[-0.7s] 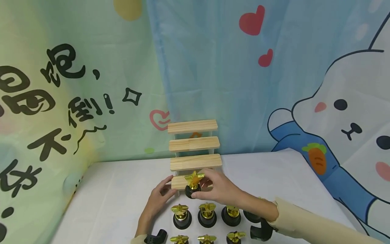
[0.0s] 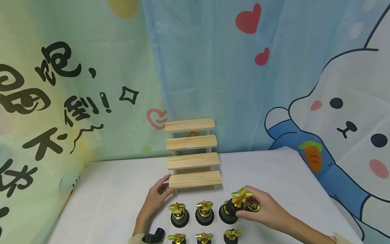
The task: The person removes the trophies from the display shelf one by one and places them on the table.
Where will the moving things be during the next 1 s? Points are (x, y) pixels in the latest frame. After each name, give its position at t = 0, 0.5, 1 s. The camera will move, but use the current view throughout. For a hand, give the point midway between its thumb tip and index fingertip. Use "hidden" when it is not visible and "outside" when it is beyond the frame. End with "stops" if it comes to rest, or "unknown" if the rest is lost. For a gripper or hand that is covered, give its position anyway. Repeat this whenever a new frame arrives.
gold star trophy with black base: (236, 203) (257, 209) (257, 227)
right hand: (240, 200) (260, 206) (261, 220)

